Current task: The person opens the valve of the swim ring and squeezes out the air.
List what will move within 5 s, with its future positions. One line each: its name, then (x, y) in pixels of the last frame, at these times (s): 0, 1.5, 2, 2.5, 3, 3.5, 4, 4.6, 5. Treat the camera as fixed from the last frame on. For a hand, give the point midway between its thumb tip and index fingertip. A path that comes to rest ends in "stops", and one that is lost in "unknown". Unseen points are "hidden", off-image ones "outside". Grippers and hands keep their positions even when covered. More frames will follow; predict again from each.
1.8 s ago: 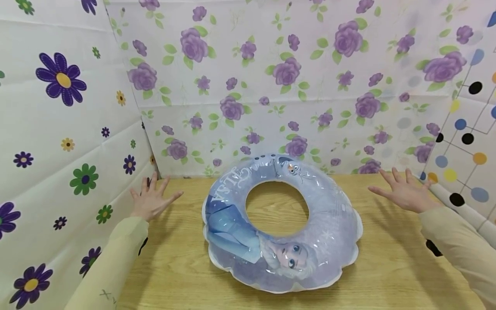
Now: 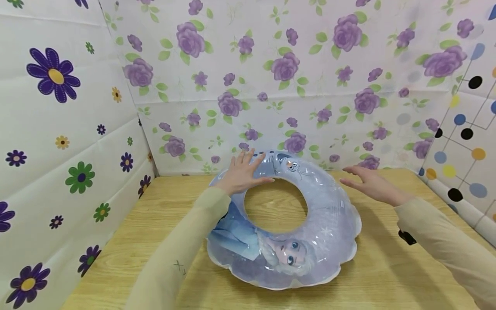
left hand: (265, 166) (326, 182) (325, 186) unknown
right hand: (337, 175) (336, 182) (332, 184) (329, 186) (330, 185) (331, 183) (332, 182) (330, 186) (331, 187)

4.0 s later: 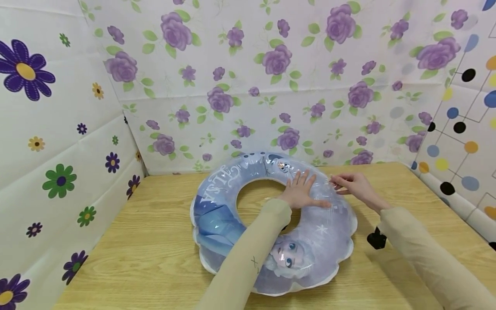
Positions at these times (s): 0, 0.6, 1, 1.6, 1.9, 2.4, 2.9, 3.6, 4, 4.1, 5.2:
right hand: (326, 179) (324, 183) (325, 184) (324, 183) (325, 181) (325, 180) (325, 179) (329, 178) (332, 178) (334, 178) (326, 167)

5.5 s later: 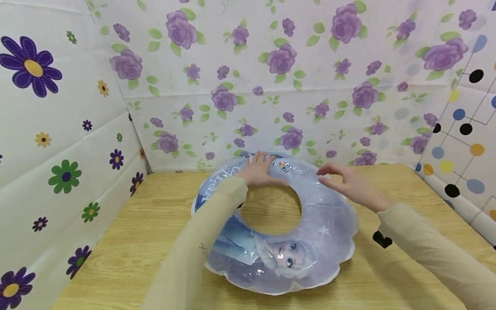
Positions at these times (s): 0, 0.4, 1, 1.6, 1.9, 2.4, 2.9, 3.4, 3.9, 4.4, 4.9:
left hand: (276, 169) (250, 169) (234, 173) unknown
right hand: (314, 177) (297, 197) (275, 245) (278, 254) (277, 253) stops

